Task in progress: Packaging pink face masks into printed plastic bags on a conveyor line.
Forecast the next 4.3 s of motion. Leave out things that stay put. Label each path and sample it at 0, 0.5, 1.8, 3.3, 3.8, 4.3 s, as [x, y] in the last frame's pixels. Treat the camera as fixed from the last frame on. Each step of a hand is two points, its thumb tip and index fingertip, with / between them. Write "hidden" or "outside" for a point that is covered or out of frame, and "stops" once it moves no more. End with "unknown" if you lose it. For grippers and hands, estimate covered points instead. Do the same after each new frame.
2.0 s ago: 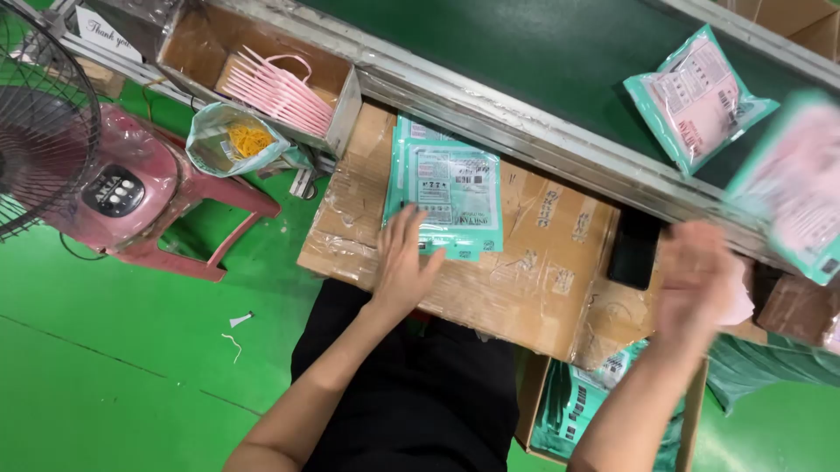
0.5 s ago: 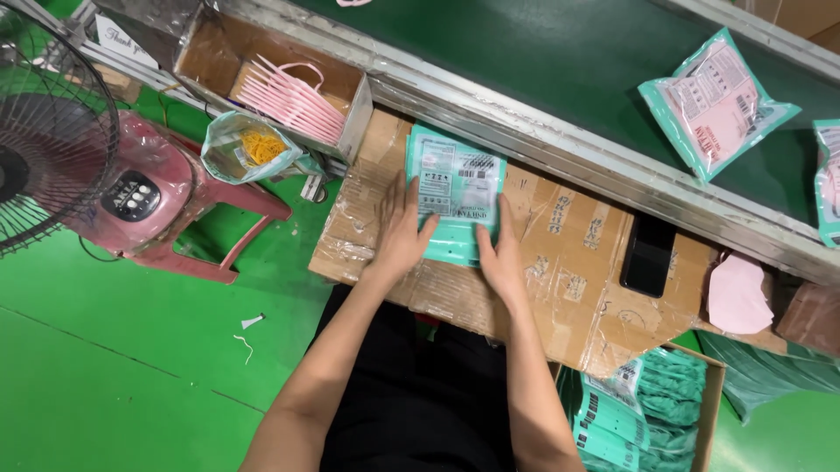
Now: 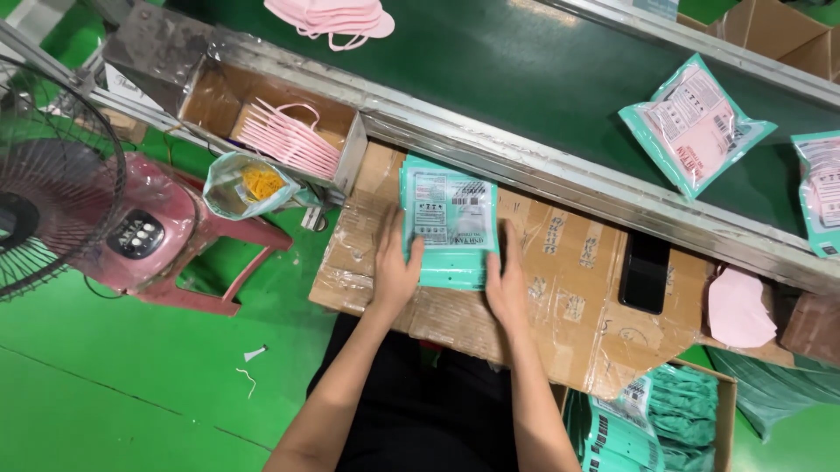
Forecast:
stack of pink face masks: [328, 16] [328, 16] [328, 16] [602, 300] [595, 320] [585, 297]
left hand: [419, 238]/[400, 209] [420, 241]/[402, 211] [424, 241]/[402, 209] [548, 341]/[554, 257] [553, 342]/[559, 275] [465, 269]/[468, 261]
right hand: [491, 254]/[510, 220] [518, 255]/[522, 230] [516, 253]/[524, 230] [565, 317]/[646, 274] [546, 337]/[621, 292] [594, 301]/[598, 284]

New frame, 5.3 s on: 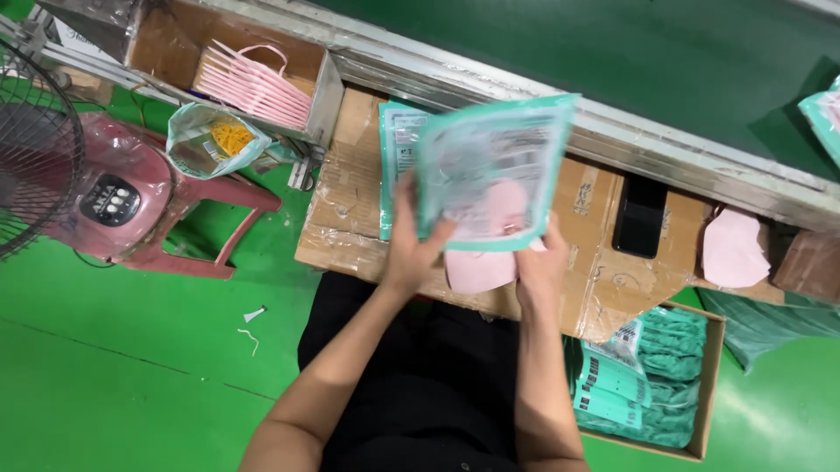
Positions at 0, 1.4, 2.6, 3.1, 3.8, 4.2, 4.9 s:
teal printed plastic bag: [493, 173] [485, 270] [470, 291] [477, 301] [469, 284] [830, 164] hidden
stack of pink face masks: [486, 243] [476, 285] hidden hidden [464, 292] hidden hidden
left hand: [448, 222]/[441, 196] [448, 253]/[444, 239] [461, 291]/[454, 287] [466, 293]/[457, 289] [443, 244]/[444, 238] [437, 236]/[433, 206] [392, 211]/[370, 174]
right hand: [514, 223]/[521, 215] [547, 251]/[550, 243] [480, 291]/[485, 291] [480, 294]/[482, 285] [531, 288]/[530, 283] outside/[820, 239] [498, 218]/[501, 205]

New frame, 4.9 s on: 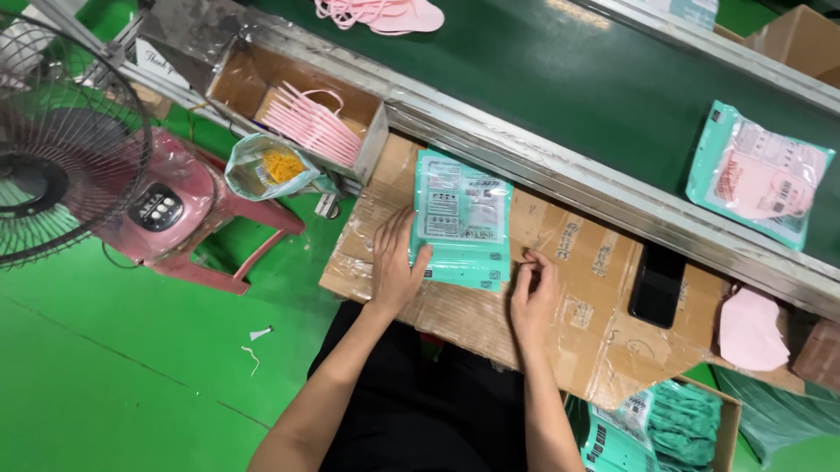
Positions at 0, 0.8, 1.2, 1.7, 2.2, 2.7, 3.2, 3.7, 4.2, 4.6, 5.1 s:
stack of pink face masks: [383, 14] [383, 14] [383, 14] [383, 14] [383, 14] [466, 12] [666, 343] [604, 321] [598, 332] [568, 297] [507, 277]
left hand: [429, 246]/[413, 210] [427, 250]/[407, 215] [429, 251]/[410, 217] [430, 251]/[411, 216] [496, 171]/[490, 119] [500, 59]/outside [614, 346]/[657, 300] [571, 355]/[581, 275] [573, 343]/[569, 282] [462, 255]/[467, 248] [487, 258]/[488, 249]
right hand: [527, 267]/[531, 255] [532, 273]/[536, 259] [534, 274]/[542, 260] [538, 274]/[551, 257] [541, 274]/[555, 258] [545, 272]/[559, 257] [601, 323]/[665, 287] [564, 339]/[644, 301] [589, 350]/[598, 325] [593, 298]/[590, 284] [526, 263]/[535, 246]

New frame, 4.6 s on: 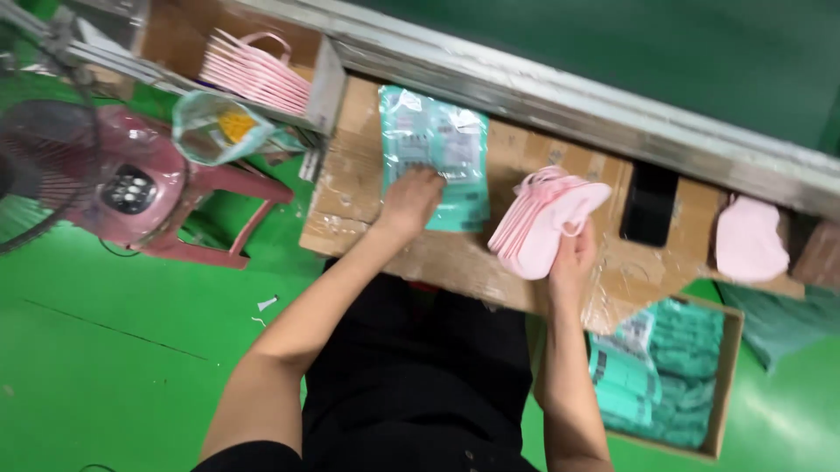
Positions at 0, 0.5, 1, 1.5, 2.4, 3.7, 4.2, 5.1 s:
teal printed plastic bag: [436, 155] [438, 145] [513, 128] [460, 133] [476, 230] [455, 265] [463, 275] [447, 262]
stack of pink face masks: [545, 220] [482, 209] [499, 215] [474, 181] [474, 232] [449, 275] stops
left hand: [437, 193]/[441, 186] [458, 191]/[458, 182] [463, 215]/[456, 197] [455, 199]/[451, 182] [457, 232]/[459, 220] [453, 250]/[443, 243] [467, 265]/[459, 257] [430, 229]/[429, 226]
right hand: [574, 220]/[572, 206] [502, 192]/[510, 173] [520, 201]/[529, 194] [515, 195]/[528, 185] [527, 228]/[520, 215] [484, 266]/[489, 259] [476, 269]/[480, 262] [509, 262]/[510, 255]

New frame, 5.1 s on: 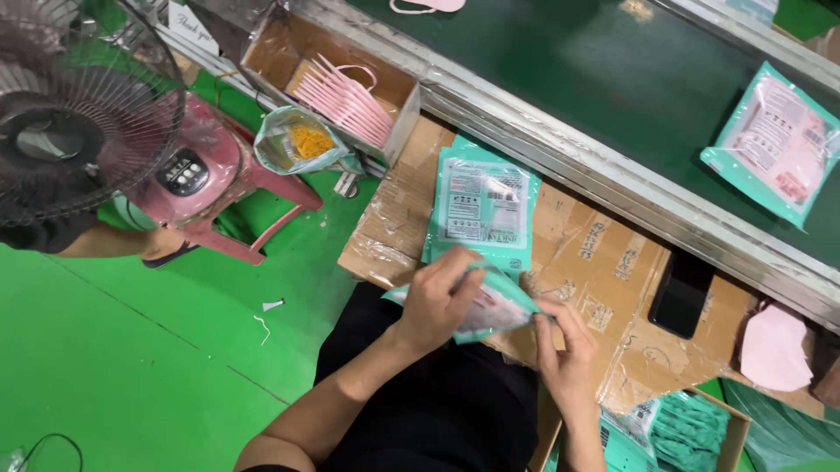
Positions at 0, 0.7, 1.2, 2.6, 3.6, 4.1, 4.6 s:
teal printed plastic bag: [483, 304] [679, 253] hidden hidden hidden hidden hidden
stack of pink face masks: [486, 312] [666, 253] hidden hidden hidden hidden hidden
stack of pink face masks: hidden hidden hidden outside [576, 22] [668, 156] [609, 294]
small bunch of pink face masks: [349, 92] [349, 92] [349, 92] [349, 92] [711, 138] [695, 179] hidden
left hand: [480, 271]/[478, 268] [485, 263]/[481, 227] [485, 269]/[481, 232] [467, 234]/[443, 200] [580, 76]/outside [633, 171]/[643, 149] [569, 300]/[592, 248]
right hand: [539, 316]/[541, 310] [742, 317]/[727, 325] [602, 277]/[597, 272] [403, 129]/[396, 91] [691, 188]/[709, 177] [693, 201]/[727, 184] [572, 311]/[640, 275]

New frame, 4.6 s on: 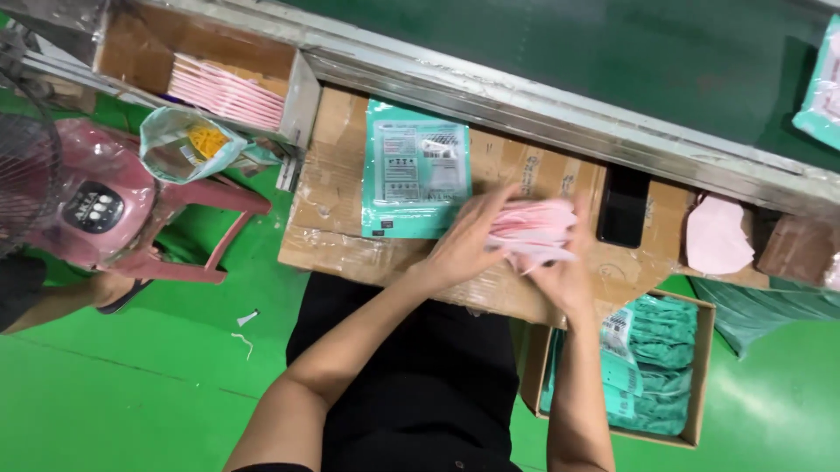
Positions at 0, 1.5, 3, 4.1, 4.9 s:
teal printed plastic bag: [416, 173] [418, 168] [462, 154] [492, 242] [473, 249]
stack of pink face masks: [532, 231] [548, 236] [479, 209] [478, 256] [473, 255]
left hand: [504, 245]/[513, 187] [453, 230]/[460, 217] [457, 215]/[452, 198] [441, 219]/[438, 208] [465, 246]/[462, 236]
right hand: [511, 254]/[566, 202] [566, 258]/[574, 242] [505, 211]/[520, 199] [548, 221]/[547, 213] [494, 249]/[498, 241]

